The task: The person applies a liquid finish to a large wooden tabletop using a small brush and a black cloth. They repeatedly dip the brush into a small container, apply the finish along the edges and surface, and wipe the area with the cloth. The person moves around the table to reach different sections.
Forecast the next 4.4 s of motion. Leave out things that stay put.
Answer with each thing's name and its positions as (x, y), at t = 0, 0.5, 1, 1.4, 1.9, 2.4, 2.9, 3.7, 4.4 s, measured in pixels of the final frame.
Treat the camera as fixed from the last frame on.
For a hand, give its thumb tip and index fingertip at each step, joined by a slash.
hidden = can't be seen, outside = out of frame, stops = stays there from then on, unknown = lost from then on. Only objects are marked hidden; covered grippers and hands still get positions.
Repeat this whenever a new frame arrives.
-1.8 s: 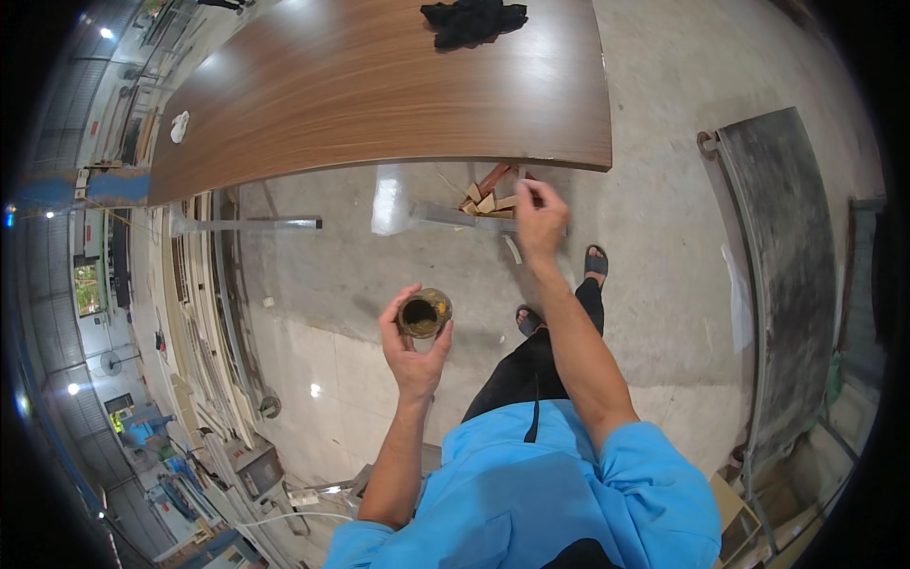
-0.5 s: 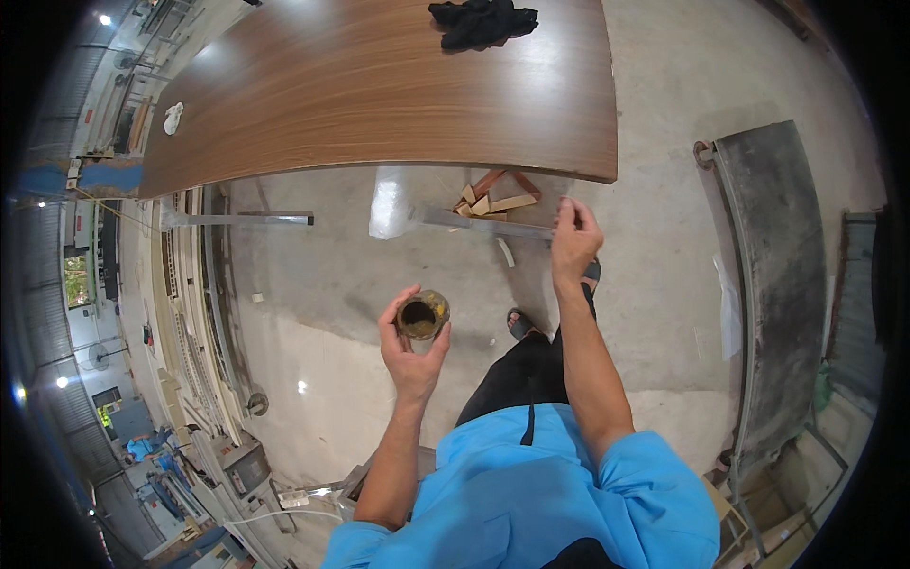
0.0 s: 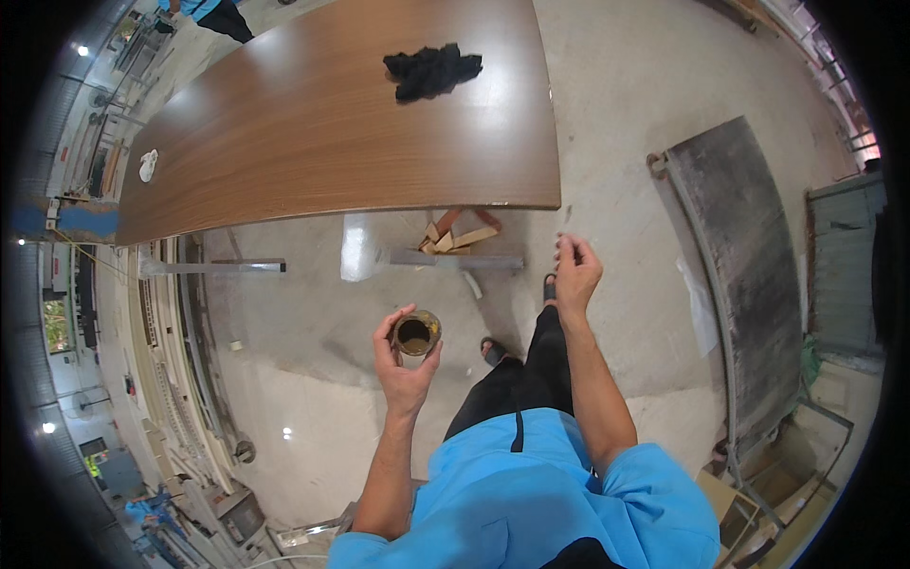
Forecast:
small jar of brown finish: (415, 334) (471, 276) (434, 218) (449, 276) (536, 308) (650, 414) (665, 435) (641, 413) (657, 425)
small thin brush: (566, 223) (438, 238) hidden hidden hidden (635, 451) (654, 468) (629, 453) (650, 462)
black cloth: (432, 71) (432, 71) (416, 71) (471, 39) (520, 18) (530, 198) (596, 228) (608, 283) (529, 139)
left hand: (442, 346)/(403, 311) (485, 309)/(454, 248) (476, 218)/(408, 203) (482, 274)/(416, 269) (560, 287)/(506, 313) (663, 393)/(627, 431) (677, 413)/(646, 449) (653, 391)/(620, 429) (666, 401)/(639, 441)
right hand: (554, 240)/(551, 236) (452, 238)/(453, 236) (438, 94)/(420, 71) (495, 26)/(491, 21) (526, 7)/(515, 1) (557, 212)/(541, 213) (601, 212)/(589, 219) (610, 252)/(597, 256) (550, 127)/(537, 127)

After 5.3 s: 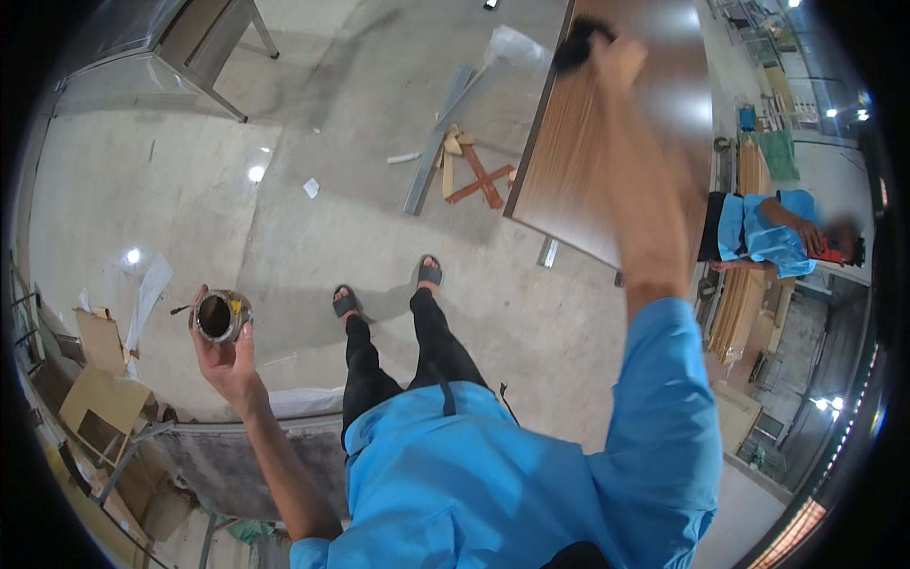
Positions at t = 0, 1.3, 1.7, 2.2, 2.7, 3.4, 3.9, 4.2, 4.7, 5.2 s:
small jar of brown finish: (219, 316) (263, 208) (296, 183) (273, 131) (294, 125) (229, 121) (393, 36) (505, 42) (491, 4) outside
small thin brush: (182, 309) (224, 173) (258, 146) (246, 90) (272, 78) (200, 83) (411, 25) (510, 28) (516, 25) outside
black cloth: (580, 44) (366, 295) (650, 306) (514, 286) (635, 298) (287, 256) (625, 137) (635, 145) stops
left hand: (245, 327)/(203, 295) (289, 229)/(257, 177) (315, 207)/(292, 162) (285, 149)/(273, 103) (310, 149)/(296, 99) (243, 150)/(231, 85) (390, 70)/(405, 10) (483, 63)/(521, 30) outside/(515, 12) outside
right hand: (592, 39)/(605, 35) (412, 281)/(413, 271) (652, 310)/(656, 311) (545, 288)/(547, 286) (652, 297)/(646, 300) (287, 247)/(299, 232) (631, 158)/(649, 160) (523, 62)/(508, 57) (510, 30)/(499, 32) outside

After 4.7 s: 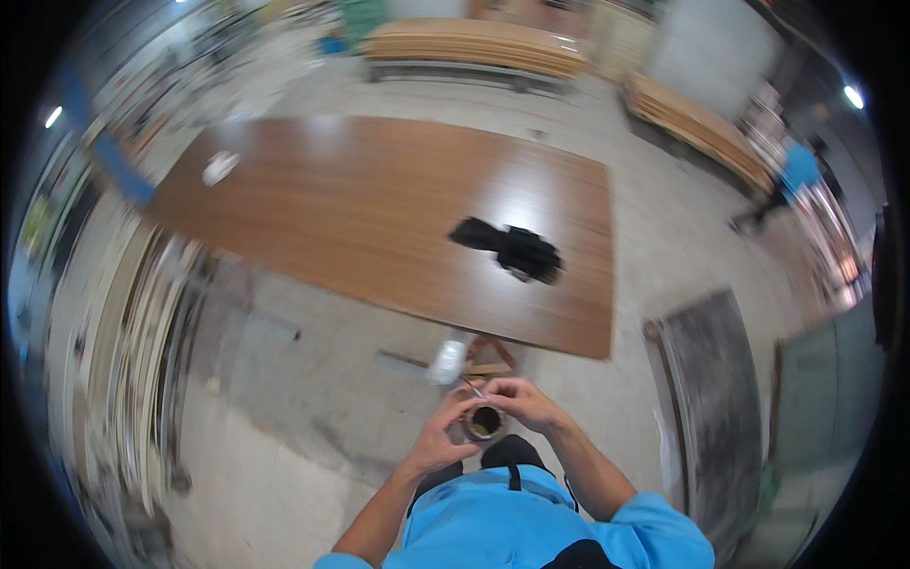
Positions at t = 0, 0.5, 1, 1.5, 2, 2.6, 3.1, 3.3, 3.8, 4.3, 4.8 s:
small jar of brown finish: (485, 421) (458, 434) (468, 428) (390, 409) (355, 399) (430, 413) (448, 459) (447, 457) (444, 445) (438, 437) (454, 429)
small thin brush: (473, 388) (617, 427) outside outside outside (445, 424) (470, 436) (471, 451) (453, 454) (463, 453) (471, 451)
left hand: (482, 446)/(485, 401) (464, 456)/(466, 416) (464, 454)/(478, 410) (388, 433)/(402, 392) (363, 424)/(370, 384) (428, 435)/(432, 393) (441, 475)/(457, 443) (441, 476)/(454, 442) (442, 464)/(450, 427) (437, 456)/(444, 419) (445, 443)/(461, 411)
right hand: (488, 396)/(486, 401) (613, 451)/(603, 434) outside outside outside (471, 440)/(459, 426) (485, 444)/(483, 436) (485, 460)/(482, 454) (472, 464)/(474, 459) stops

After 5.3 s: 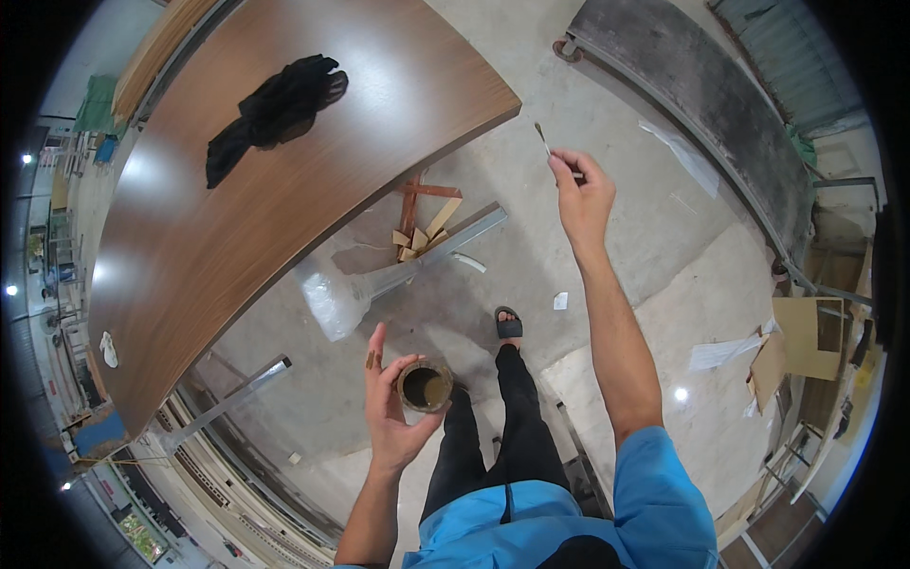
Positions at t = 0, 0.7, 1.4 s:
small jar of brown finish: (425, 387) (454, 381) (445, 388)
small thin brush: (546, 145) (530, 123) (528, 169)
left hand: (447, 404)/(418, 357) (472, 400)/(449, 349) (464, 405)/(437, 355)
right hand: (556, 163)/(555, 157) (533, 142)/(531, 137) (501, 156)/(501, 149)

